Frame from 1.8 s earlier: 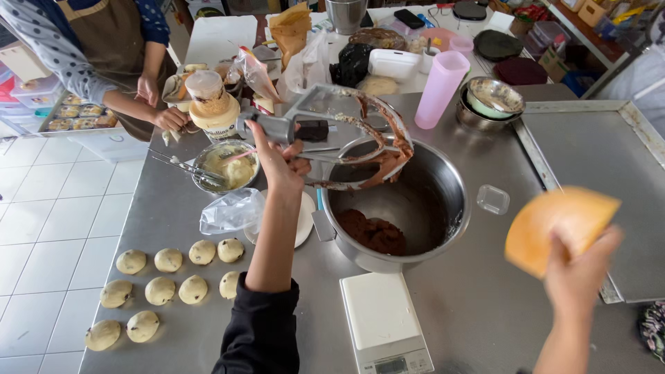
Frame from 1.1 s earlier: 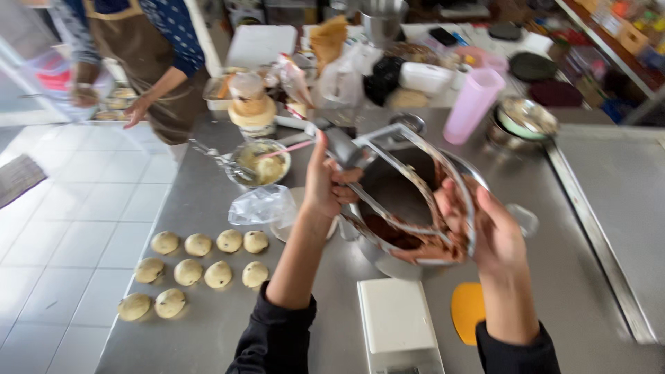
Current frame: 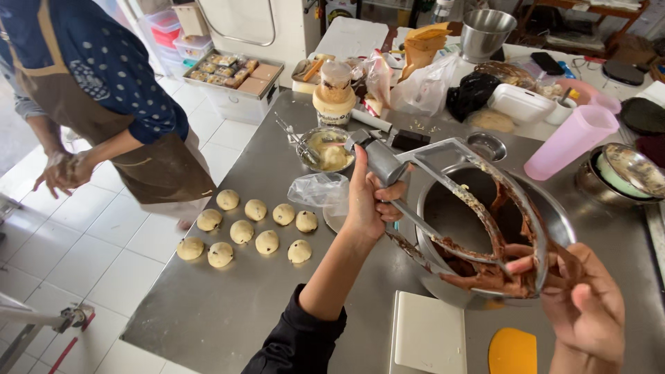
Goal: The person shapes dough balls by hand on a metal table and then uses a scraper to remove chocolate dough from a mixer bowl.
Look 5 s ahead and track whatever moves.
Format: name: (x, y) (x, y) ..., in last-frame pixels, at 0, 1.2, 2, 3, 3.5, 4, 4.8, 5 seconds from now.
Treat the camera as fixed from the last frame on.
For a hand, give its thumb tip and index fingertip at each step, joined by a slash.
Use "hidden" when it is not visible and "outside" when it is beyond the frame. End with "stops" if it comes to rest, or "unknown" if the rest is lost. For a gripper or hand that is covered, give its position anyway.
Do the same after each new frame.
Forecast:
metal mixer paddle: (457, 208) (387, 166) (401, 206) (372, 182) (386, 202) (386, 230) (310, 195) (308, 197)
lump of chocolate dough: (457, 258) (457, 258) (457, 258) (457, 258) hidden hidden (461, 247) (455, 231)
left hand: (352, 147)/(409, 170) (288, 147)/(347, 147) (309, 152)/(369, 155) (271, 211)/(330, 168) (281, 215)/(342, 184) (263, 231)/(331, 197) (211, 236)/(260, 209) (207, 238)/(263, 222)
right hand: (576, 284)/(550, 273) (475, 186)/(453, 191) (508, 259)/(478, 242) (465, 229)/(483, 219) (470, 265)/(457, 246) (468, 287)/(460, 280) (424, 261)/(417, 224) (437, 239)/(430, 228)

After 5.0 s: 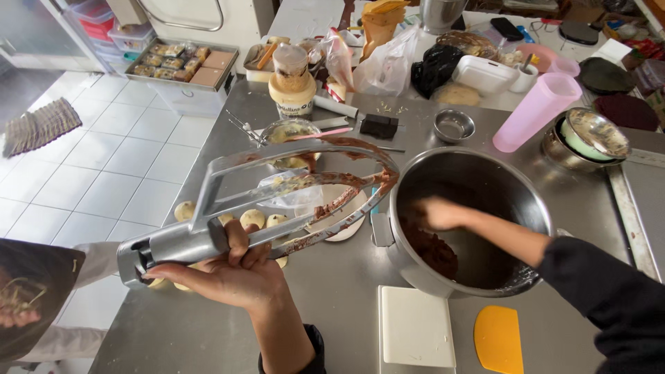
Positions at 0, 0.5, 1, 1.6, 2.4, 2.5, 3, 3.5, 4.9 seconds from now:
metal mixer paddle: (265, 208) (349, 223) (303, 223) (314, 245) (359, 267) (353, 266) (335, 249) (338, 256) (313, 223)
left hand: (145, 276)/(215, 243) (246, 263)/(305, 207) (196, 263)/(260, 209) (195, 284)/(270, 226) (250, 230)/(326, 222) (244, 236)/(325, 228) (224, 238)/(299, 219) (226, 238)/(302, 220) (197, 245)/(266, 207)
right hand: (412, 222)/(403, 212) (394, 254)/(374, 223) (482, 226)/(482, 225) (391, 246)/(390, 236) (449, 288)/(416, 294) (450, 296)/(434, 300) (471, 308)/(469, 268) (471, 321)/(450, 302) (395, 230)/(391, 213)

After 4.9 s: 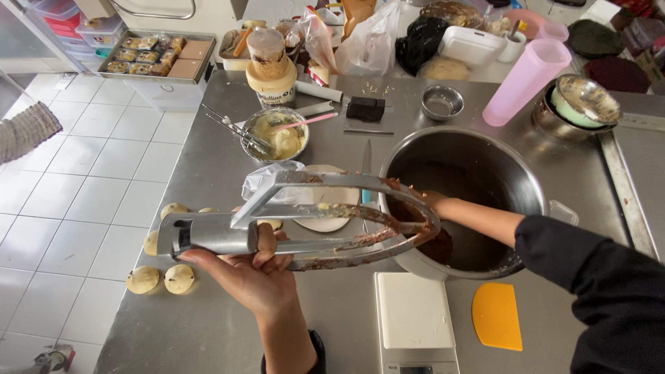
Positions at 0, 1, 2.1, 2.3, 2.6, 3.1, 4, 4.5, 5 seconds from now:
metal mixer paddle: (301, 223) (325, 232) (318, 218) (272, 205) (216, 244) (238, 287) (294, 311) (300, 300) (250, 236)
lump of chocolate dough: (434, 244) (434, 244) (434, 244) (434, 244) (426, 234) (411, 227) (411, 227) (422, 237) (420, 233)
left hand: (179, 260)/(252, 211) (208, 261)/(279, 215) (216, 281)/(273, 231) (173, 279)/(232, 225) (207, 211)/(252, 203) (198, 226)/(243, 219) (240, 335)/(282, 272) (234, 311)/(269, 267) (214, 232)/(216, 216)
right hand: (393, 215)/(388, 198) (434, 273)/(438, 252) (435, 187)/(449, 185) (438, 197)/(442, 171) (407, 228)/(394, 208) (388, 209)/(393, 177) (398, 264)/(401, 257) (402, 238)/(401, 230) (409, 230)/(392, 203)

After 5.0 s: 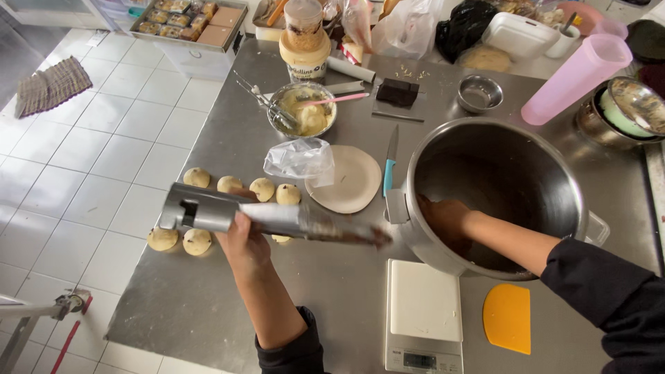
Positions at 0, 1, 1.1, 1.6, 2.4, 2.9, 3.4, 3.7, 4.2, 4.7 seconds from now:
metal mixer paddle: (275, 220) (421, 323) (507, 359) (611, 354) (595, 369) stops
orange plastic dough scraper: (507, 318) (507, 318) (507, 318) (507, 318) (563, 296) (392, 310) (502, 301) (618, 356) hidden hidden
large steel mixer bowl: (494, 197) (494, 197) (494, 197) (494, 197) (474, 196) (446, 188) (435, 214) (428, 229) (432, 229) (417, 234)
white digital kitchen scale: (424, 317) (424, 317) (424, 317) (424, 317) (424, 317) (437, 318) (521, 308) (534, 300) stops
lump of chocolate dough: (445, 229) (453, 224) (453, 224) (453, 224) (434, 219) (425, 197) (421, 197) (417, 209) (405, 211) (405, 226)
left hand: (240, 213)/(242, 196) (413, 343)/(396, 292) outside/(475, 323) (480, 221)/(465, 193) (418, 147)/(418, 137) (393, 150)/(389, 144) (372, 186)/(369, 178) (397, 198)/(409, 171) (407, 183)/(456, 182) (377, 189)/(424, 178)
right hand: (433, 225)/(417, 195) outside/(455, 322) outside/(472, 334) (575, 358)/(607, 352) (534, 300)/(546, 291) (383, 314)/(385, 298) (488, 292)/(510, 271) (572, 334)/(588, 332) (451, 186)/(447, 167) (423, 191)/(425, 181)

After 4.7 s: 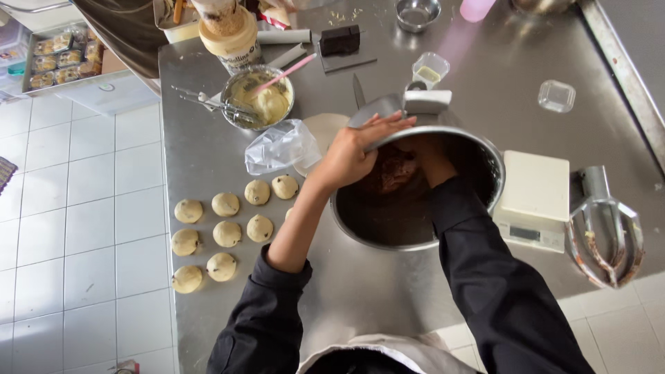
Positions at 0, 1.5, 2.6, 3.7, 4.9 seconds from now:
orange plastic dough scraper: hidden (419, 159) hidden (345, 231) (420, 195)
large steel mixer bowl: (418, 179) (441, 170) (446, 138) (427, 148) (450, 137)
lump of chocolate dough: (393, 171) (396, 199) (417, 163) (369, 255) (367, 257)
left hand: (367, 154)/(410, 126) (396, 149)/(435, 119) (411, 128)/(465, 110) (369, 132)/(410, 115) (409, 155)/(451, 132)
right hand: (400, 133)/(397, 122) (411, 167)/(409, 155) (404, 116)/(398, 100) (363, 236)/(352, 233) (415, 185)/(416, 170)

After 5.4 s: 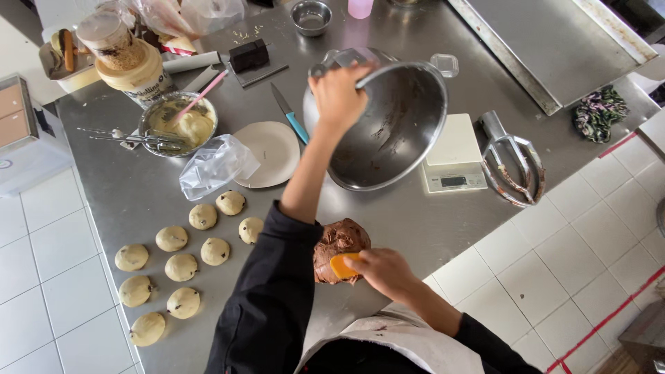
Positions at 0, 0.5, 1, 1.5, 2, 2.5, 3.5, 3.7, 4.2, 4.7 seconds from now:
metal mixer paddle: (510, 161) (510, 161) (510, 161) (510, 161) (510, 161) (510, 161) (529, 177) (542, 131) (370, 120) (362, 133)
orange plastic dough scraper: (346, 265) (368, 146) (312, 143) (365, 181) (351, 269) (576, 196) (517, 133) (606, 60) (364, 68) (346, 96)
large steel mixer bowl: (379, 122) (367, 120) (361, 120) (354, 119) (363, 114) (352, 99) (355, 109) (357, 115) (367, 105) (366, 104)
left hand: (352, 87)/(374, 65) (340, 82)/(336, 68) (323, 87)/(317, 71) (304, 86)/(294, 80) (308, 71)/(292, 81) (300, 72)/(290, 71) (300, 92)/(289, 92) (301, 98)/(291, 90) (302, 101)/(290, 84) (303, 106)/(289, 87)
right hand: (358, 262)/(346, 255) (367, 135)/(369, 135) (307, 132)/(298, 133) (369, 188)/(377, 193) (372, 261)/(360, 262) (589, 190)/(586, 180) (528, 120)/(520, 130) (635, 52)/(616, 42) (369, 56)/(378, 75) (342, 83)/(340, 90)

